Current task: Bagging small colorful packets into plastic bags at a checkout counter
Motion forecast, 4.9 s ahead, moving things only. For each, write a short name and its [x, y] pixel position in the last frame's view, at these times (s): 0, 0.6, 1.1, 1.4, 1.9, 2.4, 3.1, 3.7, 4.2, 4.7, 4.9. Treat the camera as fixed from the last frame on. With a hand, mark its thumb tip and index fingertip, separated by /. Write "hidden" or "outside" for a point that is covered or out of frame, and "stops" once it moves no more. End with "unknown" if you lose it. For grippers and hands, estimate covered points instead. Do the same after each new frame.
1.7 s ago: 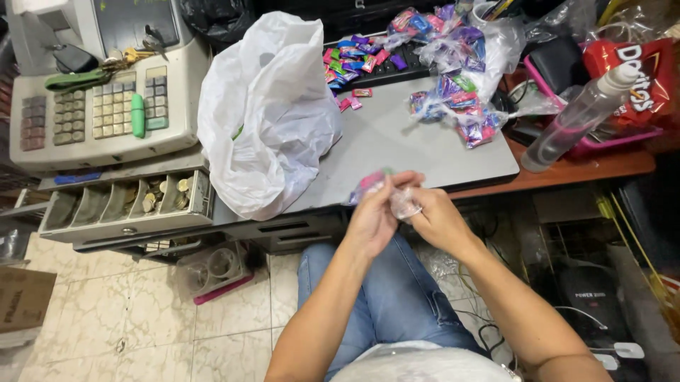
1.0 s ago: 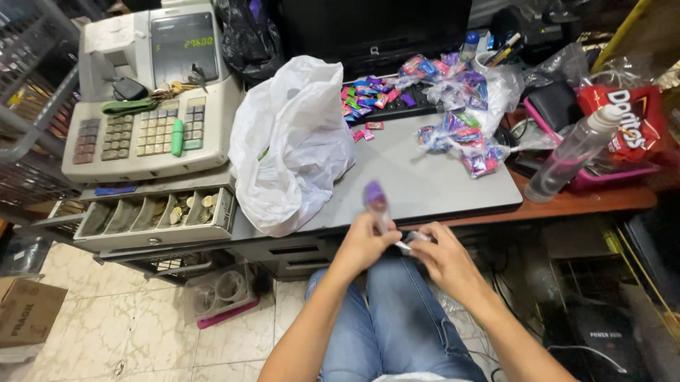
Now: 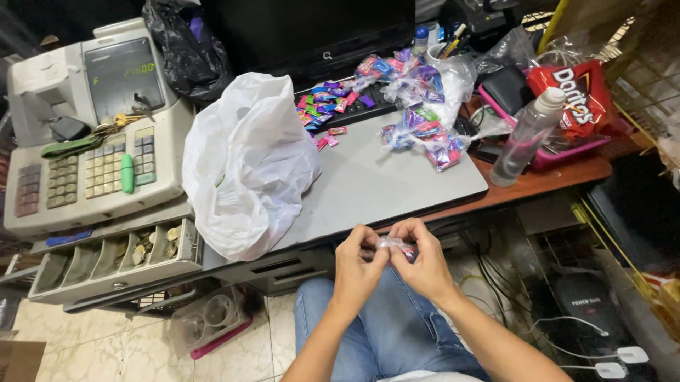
small knotted clear bag of colorful packets: [395, 248] [388, 240] [408, 127] [400, 146] [400, 159] stops
small clear plastic bag for packets: hidden hidden hidden [449, 66] [467, 152] [393, 207] [379, 193] [366, 175] [379, 176] [376, 174] [367, 168]
bundle of empty clear plastic bags: [454, 87] [454, 87] [450, 73] [450, 81] [449, 95] stops
pile of loose colorful packets: [327, 104] [327, 104] [327, 104] [327, 104] [327, 104] [327, 104] [327, 104] [308, 99] [300, 103] stops
small pink packet: hidden hidden hidden hidden hidden hidden hidden hidden [351, 87] [335, 127] [331, 135]
left hand: [384, 248]/[378, 244] [406, 246]/[390, 225] [414, 152]/[415, 126] [409, 167]/[409, 150] [387, 190]/[370, 129] [385, 206]/[365, 184] [339, 200]/[357, 196] [329, 192]/[347, 176] [335, 172]/[338, 158] [341, 156]/[333, 135] [340, 149]/[332, 128]
right hand: [391, 250]/[399, 239] [400, 231]/[392, 230] [444, 98]/[438, 90] [460, 68]/[459, 50] [387, 181]/[370, 181] [405, 204]/[405, 170] [363, 113]/[360, 102] [326, 103]/[331, 94] [348, 104]/[345, 91] [335, 129]/[327, 122] [335, 137]/[328, 133]

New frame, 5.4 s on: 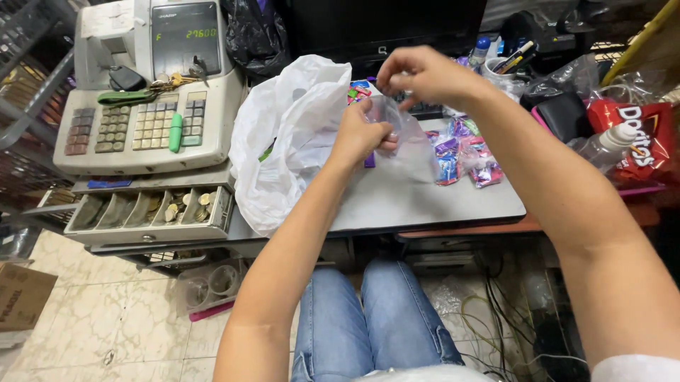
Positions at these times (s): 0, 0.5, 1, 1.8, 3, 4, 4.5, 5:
small clear plastic bag for packets: [406, 146] [390, 133] [373, 143] [378, 169] [382, 149] [377, 156] [379, 155] [356, 148]
small blue packet: hidden hidden [392, 139] [404, 96] hidden hidden hidden hidden
small green packet: hidden hidden hidden [413, 127] [413, 127] [392, 104] hidden hidden
left hand: [389, 127]/[382, 106] [383, 112]/[363, 87] [358, 123]/[348, 92] [366, 141]/[360, 117] [373, 131]/[364, 99] [373, 137]/[365, 110] [374, 137]/[370, 105] [345, 132]/[336, 99]
right hand: [395, 85]/[383, 87] [411, 146]/[412, 141] [402, 146]/[394, 129] [412, 102]/[409, 90] [399, 111]/[388, 91] [400, 115]/[408, 101] [366, 112]/[363, 91] [385, 148]/[383, 142]

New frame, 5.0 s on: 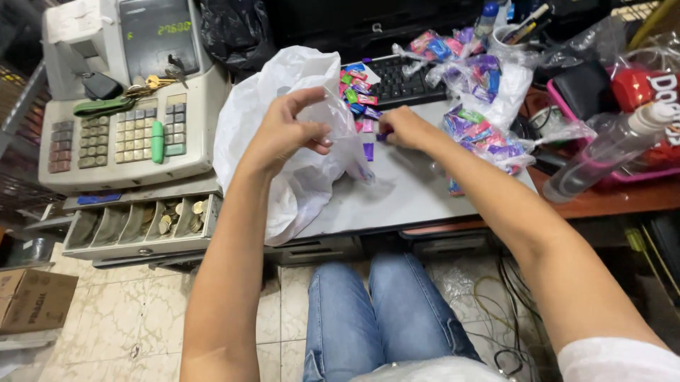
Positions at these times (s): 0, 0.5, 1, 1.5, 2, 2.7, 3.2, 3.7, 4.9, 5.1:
small clear plastic bag for packets: [348, 146] [371, 167] [347, 160] [359, 164] [360, 162] [364, 160] [358, 157] [352, 173] [361, 162] [361, 162]
black smartphone: hidden hidden hidden hidden hidden [36, 33] [36, 33] [36, 33] [104, 71] [81, 72]
small purple packet: [369, 152] [367, 143] [365, 134] [381, 94] hidden hidden hidden hidden hidden hidden
left hand: [334, 131]/[323, 93] [349, 138]/[354, 105] [318, 143]/[318, 109] [336, 139]/[333, 107] [341, 131]/[333, 98] [350, 129]/[343, 96] [344, 128]/[343, 98] [185, 88]/[174, 65] [101, 113]/[111, 105] [98, 119]/[99, 109]
right hand: [384, 137]/[382, 130] [356, 136]/[347, 131] [361, 146]/[354, 127] [373, 104]/[368, 87] [362, 96]/[360, 87] [355, 105]/[361, 93] [380, 81]/[374, 80] [349, 114]/[343, 105] [105, 58]/[116, 54] [83, 65]/[99, 60]

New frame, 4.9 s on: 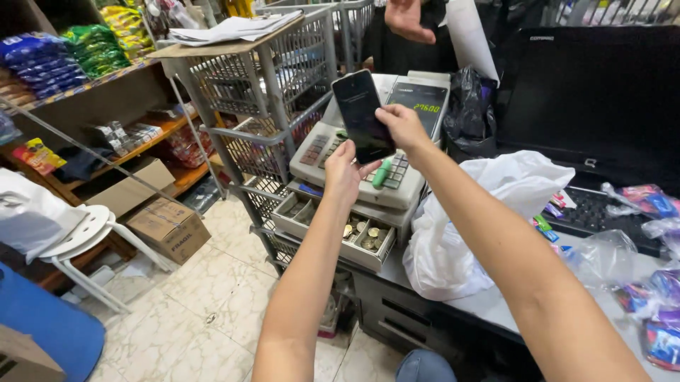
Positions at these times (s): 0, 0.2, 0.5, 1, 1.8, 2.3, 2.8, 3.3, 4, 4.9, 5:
small clear plastic bag for packets: [600, 260] [600, 260] [600, 260] [600, 260] [600, 260] [576, 292] [565, 334] [557, 372] outside outside outside
black smartphone: [363, 117] [350, 112] [328, 113] [324, 123] [393, 107] [395, 73] hidden hidden hidden hidden hidden
left hand: [353, 140]/[360, 138] [347, 143]/[349, 137] [320, 145]/[328, 140] [316, 147]/[321, 142] [391, 135]/[382, 120] [377, 104]/[382, 102] [529, 308]/[560, 335] outside outside outside outside
right hand: [375, 110]/[378, 110] [360, 110]/[367, 110] [320, 132]/[353, 109] [346, 122]/[341, 114] [581, 137]/[572, 129] [607, 287]/[593, 281] [555, 363]/[554, 352] outside outside outside outside

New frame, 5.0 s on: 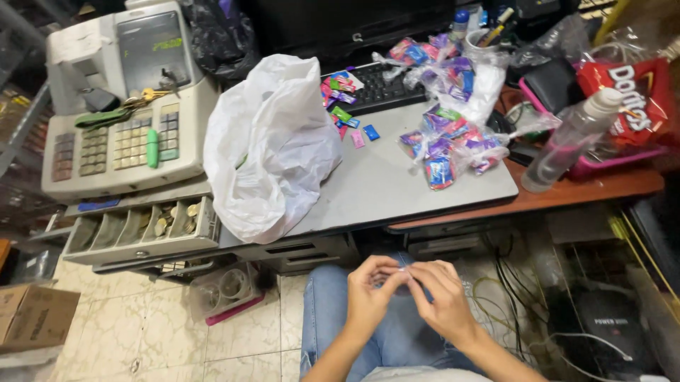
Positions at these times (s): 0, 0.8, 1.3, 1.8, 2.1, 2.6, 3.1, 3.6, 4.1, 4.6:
small clear plastic bag for packets: [404, 267] [403, 163] [403, 112] stops
white plastic shopping bag: [271, 149] [239, 167] [229, 169] [233, 161] [232, 161] [232, 157] [239, 159] [243, 171] stops
pile of loose colorful packets: [342, 102] [342, 102] [319, 145] [340, 157] [343, 162] [349, 165] [343, 164] [349, 156] stops
left hand: [406, 273]/[397, 266] [297, 162]/[284, 137] [254, 152]/[243, 127] [254, 148]/[243, 123] [258, 147]/[248, 124] [260, 144]/[248, 121] [299, 149]/[293, 126] [396, 182]/[400, 171] [403, 196]/[403, 189] [406, 198]/[402, 195]
right hand: [407, 279]/[406, 272] [350, 94]/[354, 69] [302, 136]/[302, 126] [305, 95]/[310, 83] [320, 127]/[313, 114] [296, 125]/[290, 116] [334, 156]/[327, 145] [496, 46]/[483, 42] [483, 56]/[480, 58] [483, 57]/[483, 56]

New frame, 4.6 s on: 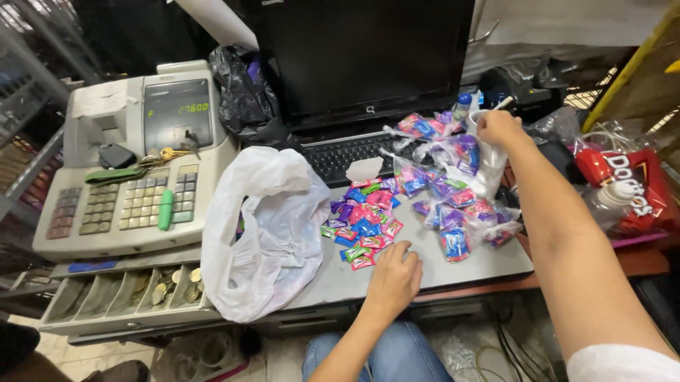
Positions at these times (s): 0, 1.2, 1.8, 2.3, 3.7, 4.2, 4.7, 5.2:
bundle of empty clear plastic bags: [489, 168] [492, 169] [489, 173] [491, 164] [523, 136] [498, 146] [484, 156] [482, 162]
left hand: [418, 263]/[414, 260] [418, 262]/[412, 263] [416, 263]/[413, 260] [416, 262]/[412, 260] [533, 181]/[491, 116] [509, 159]/[506, 119] [491, 160]/[481, 118] [491, 161]/[476, 117]
right hand: [480, 132]/[479, 131] [493, 145]/[488, 146] [485, 142]/[484, 143] [501, 132]/[496, 125] [526, 109]/[522, 88] [547, 97]/[551, 73] [502, 141]/[501, 133] [483, 133]/[483, 133]

